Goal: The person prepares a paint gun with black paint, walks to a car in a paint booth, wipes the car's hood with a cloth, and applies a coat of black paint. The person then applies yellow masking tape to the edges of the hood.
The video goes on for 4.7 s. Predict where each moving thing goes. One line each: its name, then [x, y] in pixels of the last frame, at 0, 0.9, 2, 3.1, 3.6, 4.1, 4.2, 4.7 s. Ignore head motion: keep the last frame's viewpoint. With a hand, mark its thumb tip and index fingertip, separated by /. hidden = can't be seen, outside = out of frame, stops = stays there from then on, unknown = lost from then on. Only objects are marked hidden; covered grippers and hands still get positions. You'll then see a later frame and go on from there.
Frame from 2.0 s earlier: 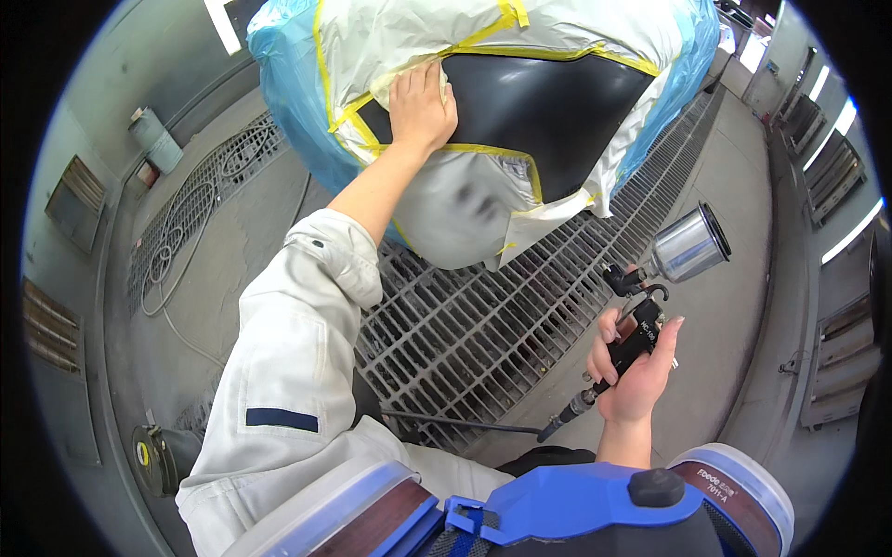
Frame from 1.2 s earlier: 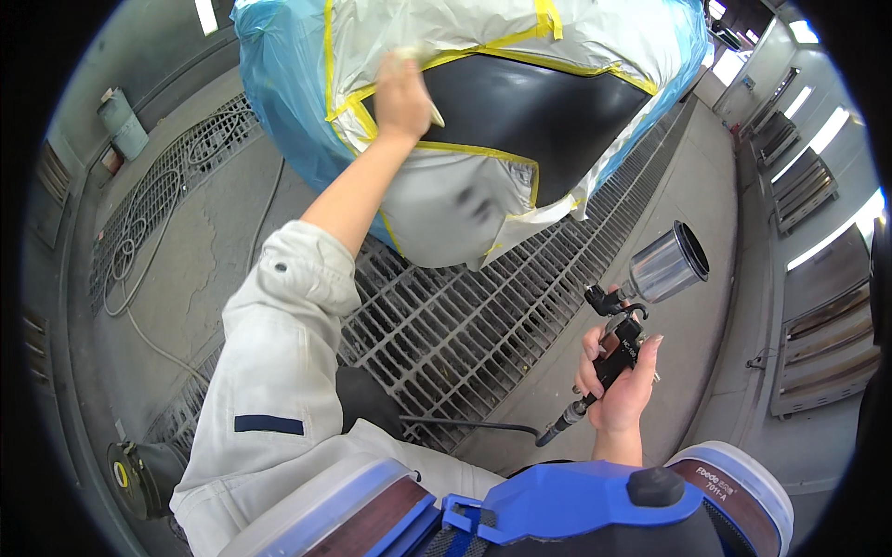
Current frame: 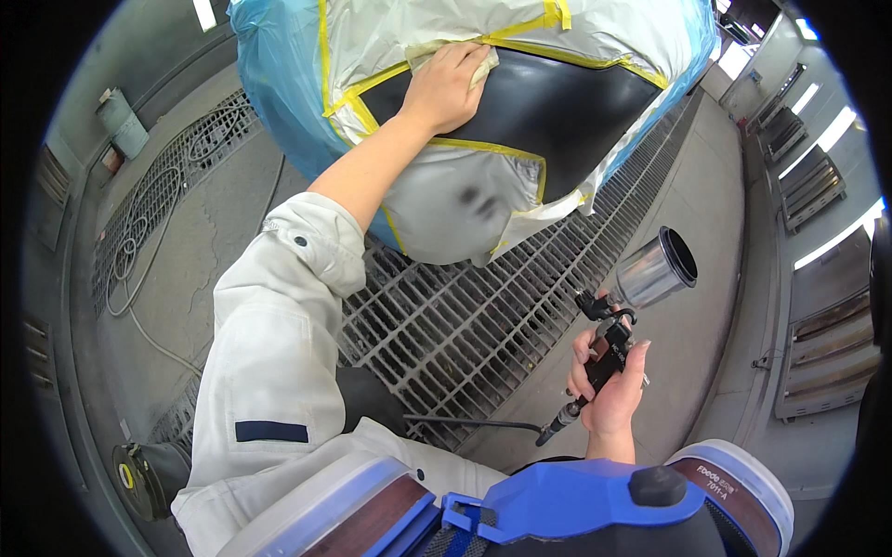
black paint spray gun with metal cup: [622, 306] [620, 305] [635, 301] [577, 305] [557, 261] [460, 167] [464, 158] [468, 162]
pale yellow wiping cloth: [453, 60] [422, 77] [549, 269] [490, 432] [471, 456] [466, 453] stops
long grey air hose: [474, 422] [461, 418] [443, 418] [548, 395] [508, 414] [505, 402] stops
left hand: [480, 77]/[488, 48] [447, 99]/[447, 65] [561, 245]/[568, 247] [523, 411]/[522, 413] [477, 460]/[480, 452] [468, 454]/[471, 446] stops
right hand: [654, 336]/[601, 303] [657, 335]/[602, 294] [680, 334]/[611, 280] [591, 301]/[563, 317] [588, 266]/[536, 256] [485, 163]/[450, 214] [483, 157]/[454, 209] [502, 152]/[467, 210]

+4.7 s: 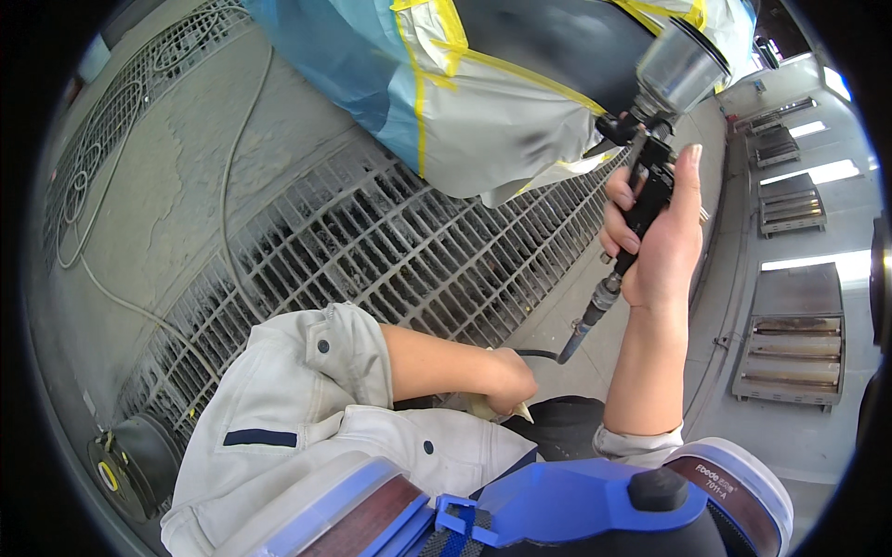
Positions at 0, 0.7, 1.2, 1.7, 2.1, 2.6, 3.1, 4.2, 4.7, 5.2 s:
black paint spray gun with metal cup: [651, 136] [644, 105] [765, 177] [730, 114] [789, 133] [744, 165] [742, 202] [740, 260] [750, 188] [693, 57]
pale yellow wiping cloth: [496, 405] [489, 402] [493, 397] [512, 374] [497, 382] [490, 379] [483, 375] [605, 365] [596, 350] [532, 357]
long grey air hose: [541, 354] [547, 345] [591, 369] [595, 355] [618, 349] [589, 349] [578, 364] [552, 395] [627, 370] [609, 324]
left hand: [502, 410]/[503, 400] [498, 408]/[498, 396] [507, 400]/[499, 386] [535, 374]/[551, 344] [528, 389]/[531, 374] [521, 387]/[520, 370] [512, 385]/[506, 371] [651, 348]/[650, 351] [646, 329]/[651, 319] [581, 356]/[580, 334]
right hand: [695, 148]/[629, 178] [702, 107]/[628, 156] [795, 184]/[751, 202] [774, 115]/[722, 134] [810, 134]/[780, 145] [773, 174]/[724, 181] [762, 212]/[718, 226] [769, 285]/[718, 238] [785, 204]/[725, 177] [727, 49]/[686, 75]

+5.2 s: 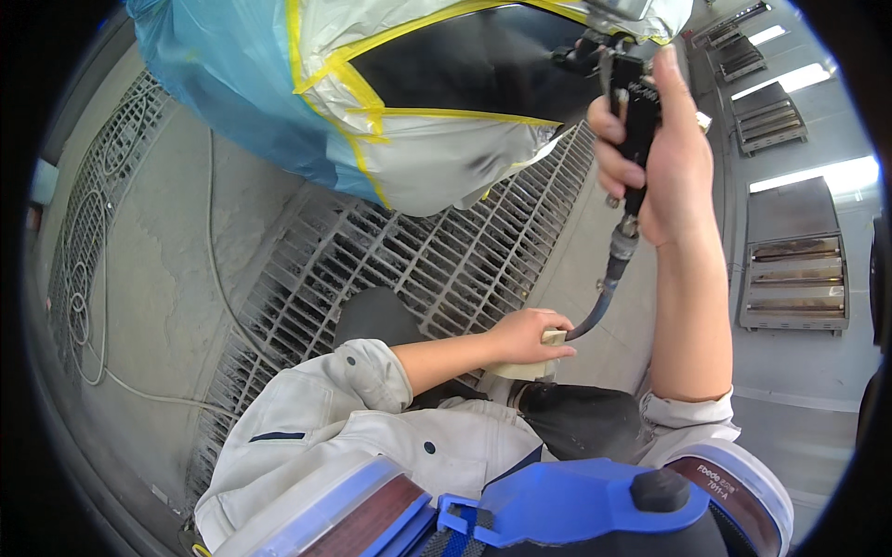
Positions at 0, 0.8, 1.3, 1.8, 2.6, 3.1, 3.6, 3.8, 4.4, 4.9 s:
black paint spray gun with metal cup: [624, 77] [751, 151] [728, 150] [686, 191] [665, 202] [719, 184] [728, 186] [700, 195] [690, 203] [705, 188]
pale yellow wiping cloth: [527, 363] [491, 363] [497, 358] [572, 300] [670, 242] [544, 348] [510, 351] [501, 356] [479, 357] [490, 360]
long grey air hose: [591, 319] [591, 306] [588, 289] [635, 328] [626, 335] [589, 300] [585, 298] [571, 311] [552, 308] [555, 303]
left hand: [570, 355]/[566, 332] [521, 345]/[514, 337] [525, 342]/[515, 332] [581, 302]/[588, 291] [674, 238]/[690, 232] [577, 333]/[567, 312] [541, 328]/[526, 330] [532, 334]/[516, 335] [507, 336]/[487, 339] [521, 336]/[497, 342]
right hand: [668, 56]/[617, 101] [773, 165]/[728, 154] [753, 147]/[715, 154] [688, 203]/[670, 204] [660, 225]/[648, 202] [739, 189]/[696, 205] [748, 193]/[706, 203] [722, 204]/[680, 222] [707, 210]/[669, 218] [722, 192]/[690, 209]

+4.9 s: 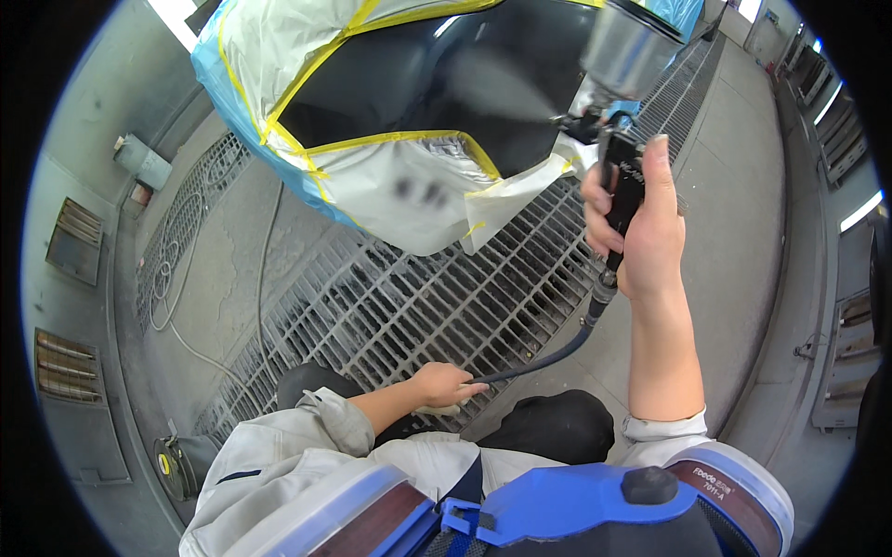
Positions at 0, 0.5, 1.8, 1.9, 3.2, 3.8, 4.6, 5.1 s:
black paint spray gun with metal cup: [616, 136] [699, 89] [675, 104] [675, 104] [677, 131] [679, 142] [643, 164] [649, 177]
pale yellow wiping cloth: [442, 407] [459, 393] [484, 396] [484, 395] [457, 400] [466, 408] [463, 414] [442, 404]
long grey air hose: [541, 363] [577, 314] [590, 320] [592, 319] [567, 321] [577, 321] [565, 334] [548, 332]
left hand: [482, 390]/[462, 393] [501, 367]/[485, 372] [525, 363]/[500, 373] [527, 363]/[503, 373] [500, 364]/[466, 378] [510, 368]/[475, 384] [505, 375]/[469, 390] [485, 367]/[449, 382]
right hand: [660, 135]/[603, 184] [724, 88]/[685, 125] [710, 104]/[660, 125] [711, 102]/[661, 119] [695, 135]/[663, 167] [700, 143]/[668, 174] [664, 167]/[630, 197] [669, 186]/[632, 199]

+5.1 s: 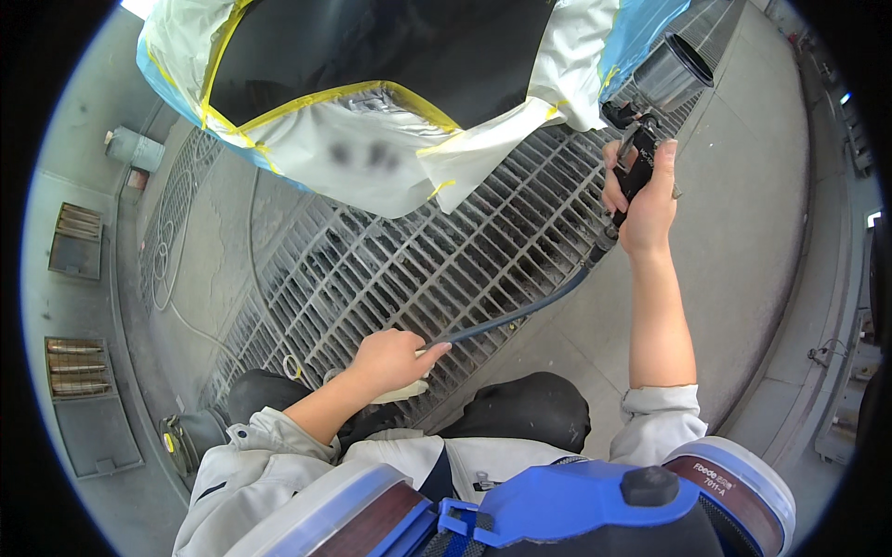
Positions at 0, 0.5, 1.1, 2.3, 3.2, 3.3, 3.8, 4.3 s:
black paint spray gun with metal cup: [645, 125] [554, 154] [687, 141] [605, 196] [390, 279] [371, 299] [377, 305] [433, 325]
pale yellow wiping cloth: [399, 389] [408, 410] [414, 384] [405, 412] [407, 391] [406, 393] [413, 405] [412, 419]
long grey air hose: [523, 311] [525, 335] [533, 298] [542, 364] [499, 368] [476, 369] [554, 359] [479, 405]
left hand: [445, 350]/[409, 363] [455, 375]/[420, 385] [458, 343]/[424, 358] [441, 400]/[422, 396] [438, 382]/[427, 374] [441, 381]/[431, 374] [462, 388]/[461, 376] [452, 412]/[449, 394]
right hand: [673, 139]/[623, 154] [587, 158]/[531, 160] [713, 154]/[663, 161] [663, 221]/[572, 169] [401, 325]/[414, 252] [392, 345]/[391, 266] [389, 349]/[394, 273] [440, 360]/[453, 276]

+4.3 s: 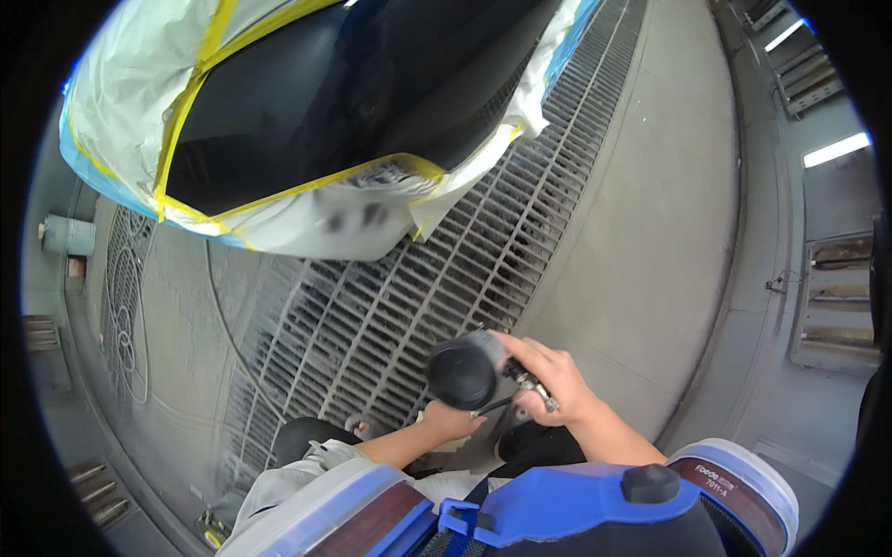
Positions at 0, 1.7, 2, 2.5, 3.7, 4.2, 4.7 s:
long grey air hose: [495, 405] hidden hidden outside [268, 507] stops

